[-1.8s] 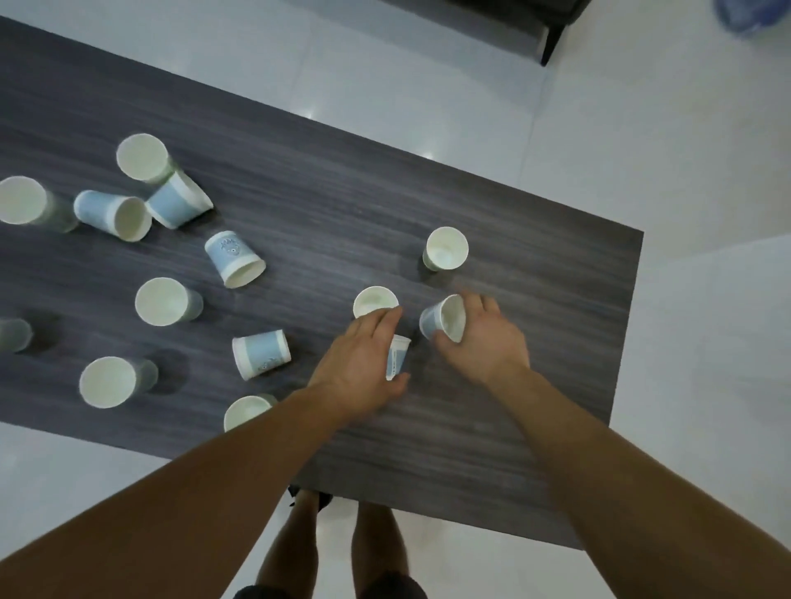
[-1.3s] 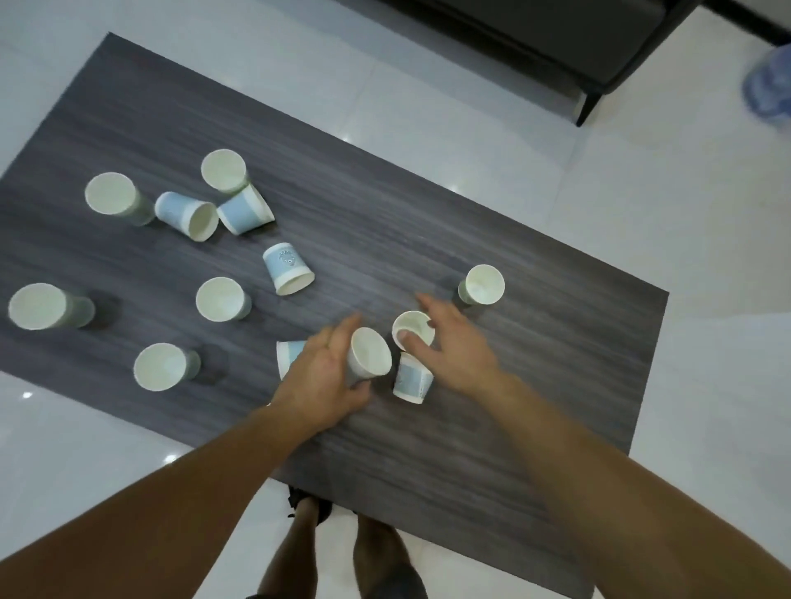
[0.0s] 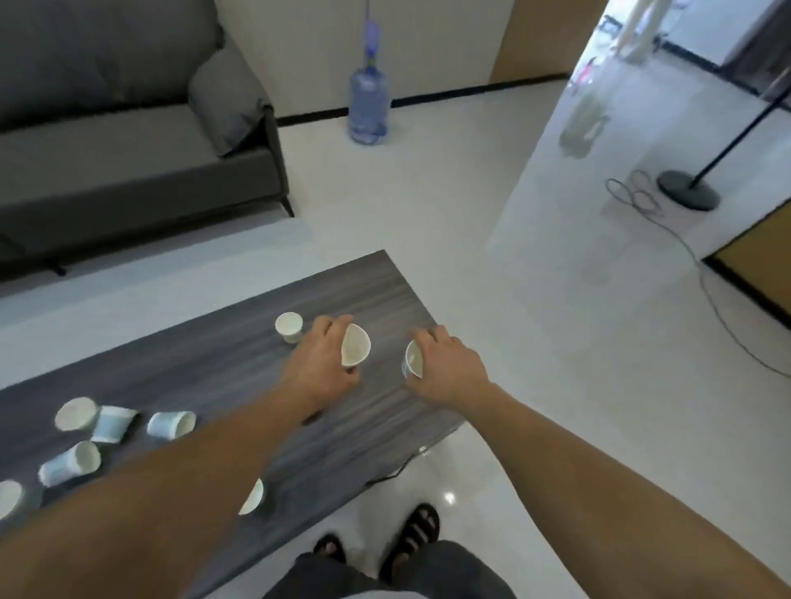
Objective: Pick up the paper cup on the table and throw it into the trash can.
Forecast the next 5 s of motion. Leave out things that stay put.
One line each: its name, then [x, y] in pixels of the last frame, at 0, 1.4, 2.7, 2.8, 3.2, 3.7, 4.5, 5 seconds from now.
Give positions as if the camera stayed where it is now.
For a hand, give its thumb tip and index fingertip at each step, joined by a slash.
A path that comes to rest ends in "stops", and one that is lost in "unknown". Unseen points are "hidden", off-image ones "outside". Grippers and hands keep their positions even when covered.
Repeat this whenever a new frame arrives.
white and blue paper cup: [353, 346] outside outside outside outside outside outside hidden
white and blue paper cup: [413, 359] outside outside outside outside outside outside hidden
left hand: [358, 370]/[351, 318] outside outside outside outside outside outside outside
right hand: [406, 374]/[412, 332] outside outside outside outside outside outside outside

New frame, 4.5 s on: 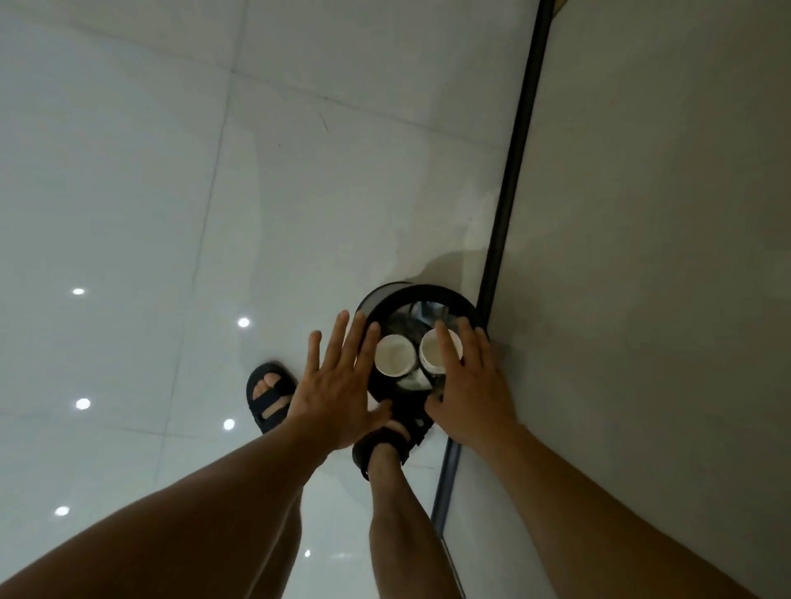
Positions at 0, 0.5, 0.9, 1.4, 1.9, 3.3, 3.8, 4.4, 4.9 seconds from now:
left hand: [396, 401]/[369, 320] outside unknown
right hand: [425, 391]/[441, 318] outside/[254, 429] unknown

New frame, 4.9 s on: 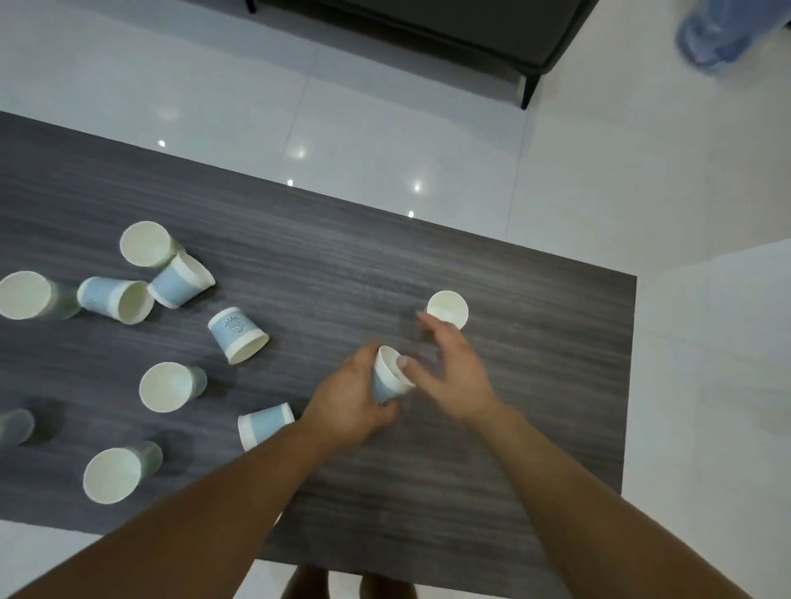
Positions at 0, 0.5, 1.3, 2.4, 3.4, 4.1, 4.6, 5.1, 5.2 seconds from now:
white and blue paper cup: [391, 374] [361, 400] outside hidden hidden outside outside outside outside
white paper cup: [446, 310] [419, 354] outside hidden hidden outside outside outside outside
left hand: [403, 403]/[388, 345] [376, 425]/[356, 366] outside unknown
right hand: [398, 362]/[418, 317] [411, 373]/[430, 337] outside unknown

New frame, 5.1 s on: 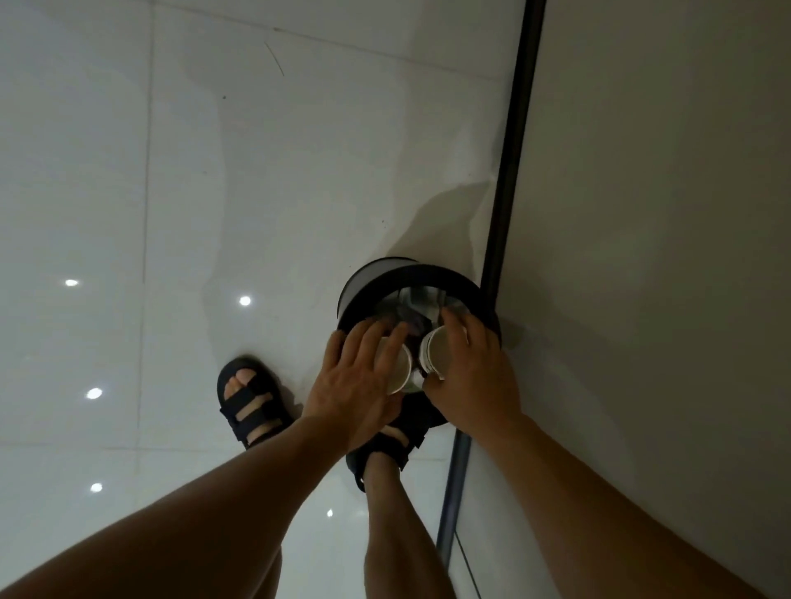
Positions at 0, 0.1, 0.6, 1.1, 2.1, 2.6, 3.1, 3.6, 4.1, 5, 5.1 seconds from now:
left hand: [405, 400]/[400, 325] [412, 396]/[400, 321] [382, 413]/[349, 320] unknown
right hand: [419, 378]/[442, 305] [420, 385]/[440, 305] [418, 414]/[444, 321] outside unknown

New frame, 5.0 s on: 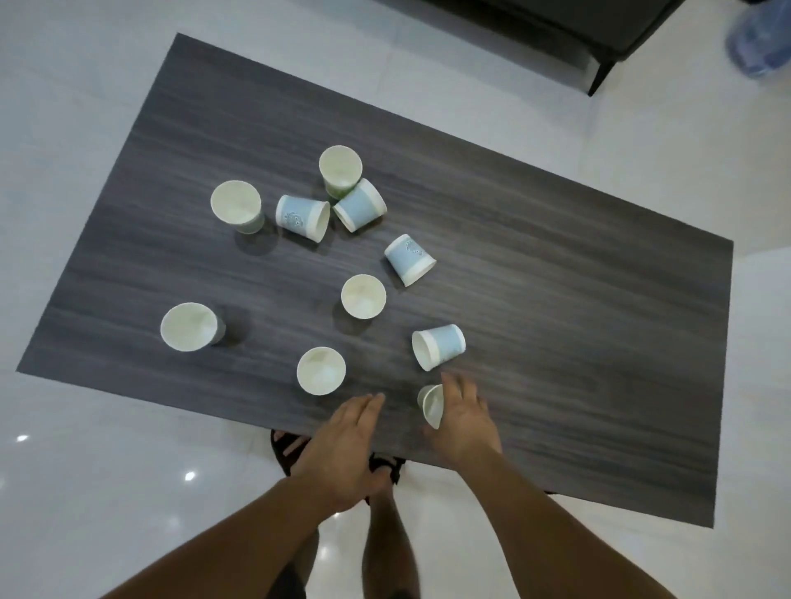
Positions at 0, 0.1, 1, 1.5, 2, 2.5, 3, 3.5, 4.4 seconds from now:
white and green paper cup: [431, 404] [432, 402] [392, 421] [511, 452] outside outside outside outside outside
white and blue paper cup: [439, 346] [439, 346] [430, 367] [607, 472] outside outside outside outside outside
left hand: [392, 459]/[379, 383] [398, 452]/[388, 379] [407, 450]/[383, 384] [506, 500]/[522, 396] outside outside outside outside outside
right hand: [423, 426]/[444, 371] [421, 420]/[444, 372] [431, 389]/[431, 339] [594, 503]/[617, 438] outside outside outside outside outside

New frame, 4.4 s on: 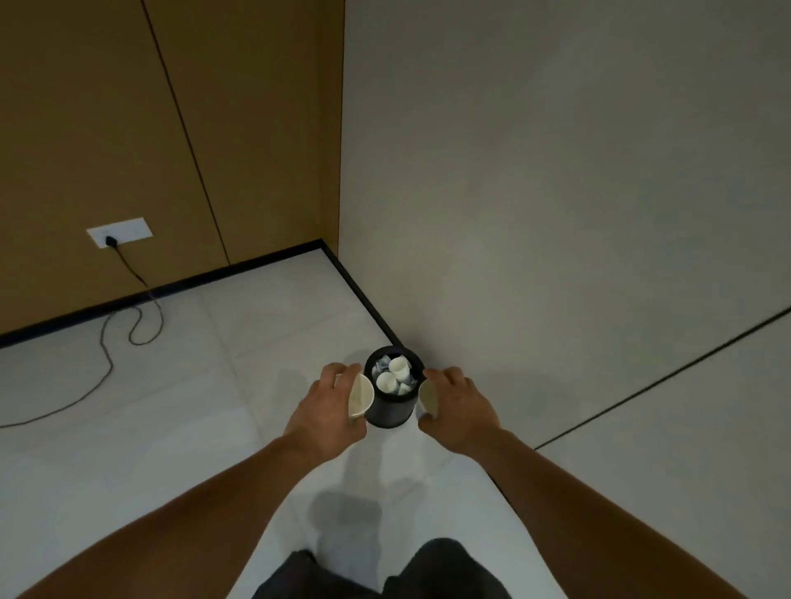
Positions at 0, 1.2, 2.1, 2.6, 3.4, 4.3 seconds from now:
white and green paper cup: [360, 396] [382, 370] [386, 384] [386, 384] hidden hidden
white and blue paper cup: [428, 399] [394, 358] [393, 357] hidden hidden hidden
left hand: [367, 421]/[355, 363] [393, 373]/[372, 359] [393, 380]/[364, 366] [358, 354]/[322, 348] outside unknown
right hand: [420, 417]/[424, 369] [395, 365]/[386, 349] [400, 370]/[385, 342] [374, 342]/[355, 317] outside unknown

